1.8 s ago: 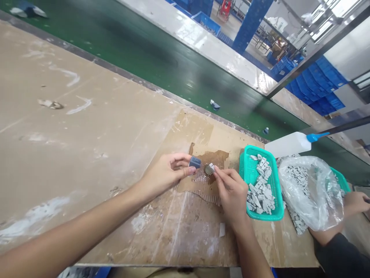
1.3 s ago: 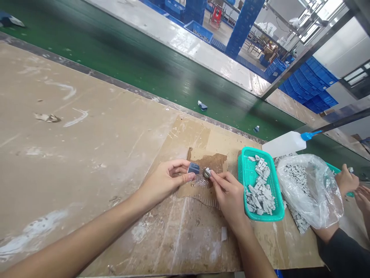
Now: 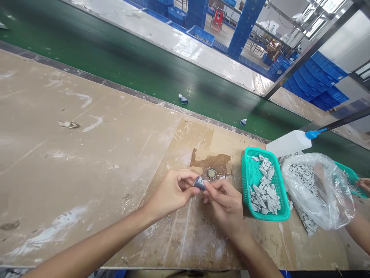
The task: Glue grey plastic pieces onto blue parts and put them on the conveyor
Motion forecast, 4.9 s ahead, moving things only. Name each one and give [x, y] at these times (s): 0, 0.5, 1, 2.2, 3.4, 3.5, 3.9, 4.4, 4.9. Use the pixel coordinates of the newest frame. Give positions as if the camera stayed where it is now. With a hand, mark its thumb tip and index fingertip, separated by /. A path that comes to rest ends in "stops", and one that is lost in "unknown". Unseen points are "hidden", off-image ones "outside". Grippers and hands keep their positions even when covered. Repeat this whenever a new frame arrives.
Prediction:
blue plastic part: [199, 184] [181, 164] [145, 74] [82, 56] stops
blue plastic part: [183, 99] [183, 99] [183, 99] [219, 161] [215, 125] [209, 131] [184, 163] [164, 164] [169, 166]
blue plastic part: [243, 122] [243, 122] [243, 122] [243, 122] [214, 129] stops
small grey plastic piece: [201, 181] [183, 156] [150, 73] [90, 56] stops
small grey plastic piece: hidden hidden hidden hidden [226, 174] [223, 172] [213, 170] stops
left hand: [203, 188]/[204, 188] [184, 166]/[183, 155] [149, 76]/[144, 76] [202, 155]/[196, 161] [222, 135]/[213, 122] [213, 132]/[210, 130] [198, 155]/[202, 155] [191, 145]/[200, 153] [196, 161]/[201, 157]
right hand: [210, 193]/[201, 182] [239, 190]/[236, 179] [258, 192]/[265, 183] [258, 159]/[255, 160] [228, 178]/[226, 166] [227, 177]/[223, 168] [219, 178]/[215, 170] stops

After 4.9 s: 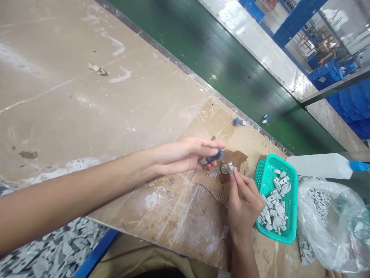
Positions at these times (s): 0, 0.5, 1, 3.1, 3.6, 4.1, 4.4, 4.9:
blue plastic part: [214, 156] [237, 172] [238, 176] hidden hidden hidden hidden hidden
blue plastic part: [266, 118] [266, 118] [266, 118] hidden hidden [216, 134] [209, 142] [210, 144]
small grey plastic piece: [230, 167] [240, 173] [230, 171] hidden hidden outside stops
small grey plastic piece: hidden hidden hidden hidden [284, 177] [275, 186] [239, 169] [230, 169]
left hand: [221, 153]/[226, 149] [227, 176]/[226, 167] [224, 176]/[222, 171] unknown
right hand: [233, 178]/[233, 168] [236, 185]/[238, 175] [227, 185]/[227, 174] [284, 181]/[279, 179] [285, 179]/[286, 174] [275, 189]/[273, 178] [241, 175]/[241, 163] [234, 177]/[233, 167]

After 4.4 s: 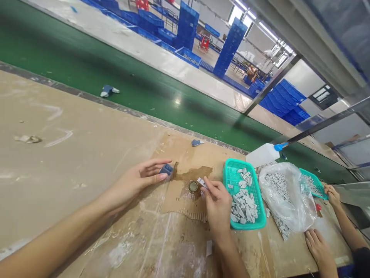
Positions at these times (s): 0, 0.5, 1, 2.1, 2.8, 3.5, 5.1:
blue plastic part: [166, 170] [171, 173] [175, 176] [182, 194] [182, 199] [167, 188] [152, 105]
small grey plastic piece: [202, 182] [202, 186] [200, 187] [202, 188] [188, 198] [172, 181] [157, 106]
left hand: [172, 173]/[172, 161] [170, 176]/[171, 166] [168, 181]/[173, 172] [177, 200]/[181, 189] [180, 200]/[183, 190] [175, 186]/[174, 176] [202, 138]/[192, 141]
right hand: [205, 186]/[202, 177] [201, 192]/[197, 183] [200, 193]/[193, 185] [197, 195]/[194, 186] [189, 201]/[181, 192] [194, 195]/[193, 179] [236, 186]/[229, 184]

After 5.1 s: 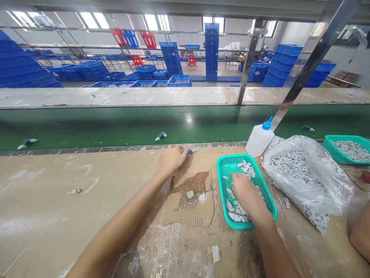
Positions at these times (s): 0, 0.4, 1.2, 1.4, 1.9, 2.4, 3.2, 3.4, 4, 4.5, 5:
blue plastic part: [189, 153] [183, 154] [172, 177] [173, 172] [179, 165] [187, 170] [206, 201] [207, 204] [198, 200] [172, 191] [168, 181]
small grey plastic piece: hidden [240, 183] [222, 183] [225, 182] [225, 179] [224, 181] [227, 195] [224, 197] [208, 196] [173, 184] [168, 178]
left hand: [189, 147]/[184, 152] [187, 158]/[184, 154] [154, 189]/[158, 179] [154, 187]/[155, 183] [154, 184]/[155, 186] [159, 190]/[163, 187] [175, 211]/[175, 205] [174, 210]/[176, 207] [169, 205]/[172, 192] [159, 195]/[159, 184] [179, 187]/[174, 173]
right hand: [237, 182]/[231, 182] [237, 186]/[232, 185] [190, 198]/[192, 189] [190, 199]/[191, 191] [188, 200]/[189, 193] [188, 201]/[186, 195] [183, 206]/[172, 201] [182, 208]/[169, 203] [180, 210]/[167, 196] [250, 174]/[252, 159] [229, 190]/[233, 187]

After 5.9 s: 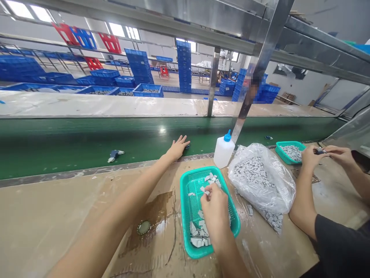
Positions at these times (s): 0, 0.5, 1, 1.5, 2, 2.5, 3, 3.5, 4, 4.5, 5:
blue plastic part: [187, 144] [136, 174] [100, 211] [113, 213] [122, 210] [140, 208] [161, 227] [169, 225] [151, 204] [123, 176] [112, 166]
small grey plastic piece: [205, 192] [202, 184] [174, 214] [193, 200] [194, 197] [196, 194] [200, 201] [191, 206] [163, 189] [133, 171] [120, 162]
left hand: [182, 149]/[189, 145] [143, 177]/[143, 176] [93, 219]/[103, 213] [93, 230]/[99, 223] [83, 239]/[93, 230] [96, 243]/[107, 234] [109, 268]/[114, 256] [114, 266]/[119, 258] [79, 254]/[94, 225] [106, 186]/[100, 185] [140, 146]/[136, 149]
right hand: [208, 194]/[204, 187] [202, 191]/[197, 186] [142, 241]/[135, 235] [145, 237]/[147, 227] [136, 242]/[142, 230] [136, 241]/[135, 231] [131, 250]/[128, 244] [131, 256]/[102, 259] [160, 227]/[158, 215] [199, 204]/[202, 203] [194, 200]/[194, 205]

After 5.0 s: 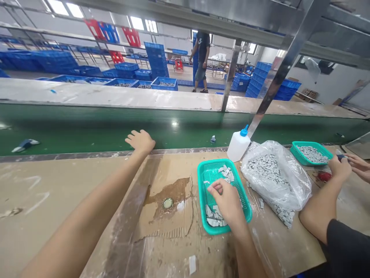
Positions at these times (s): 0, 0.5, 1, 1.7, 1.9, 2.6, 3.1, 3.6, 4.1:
blue plastic part: [137, 151] [128, 142] stops
blue plastic part: [213, 140] [198, 142] [179, 144] [101, 202] [98, 204] [125, 201] [126, 201] [143, 214] [138, 218]
small grey plastic piece: [142, 148] [132, 140] stops
small grey plastic piece: hidden [216, 179] [211, 184] [172, 209] [169, 208] [164, 206] [161, 207] [158, 206] [148, 211]
left hand: [163, 134]/[159, 137] [207, 144]/[213, 143] [186, 143]/[186, 145] [133, 191]/[137, 184] [132, 193]/[136, 187] [137, 197]/[146, 185] [138, 198]/[148, 185] [150, 222]/[152, 210] [149, 222]/[151, 213]
right hand: [210, 186]/[210, 190] [220, 175]/[216, 169] [215, 181]/[210, 177] [173, 212]/[172, 208] [170, 210]/[172, 204] [164, 211]/[169, 204] [161, 212]/[166, 204] [163, 211]/[159, 204] [163, 217]/[143, 215]

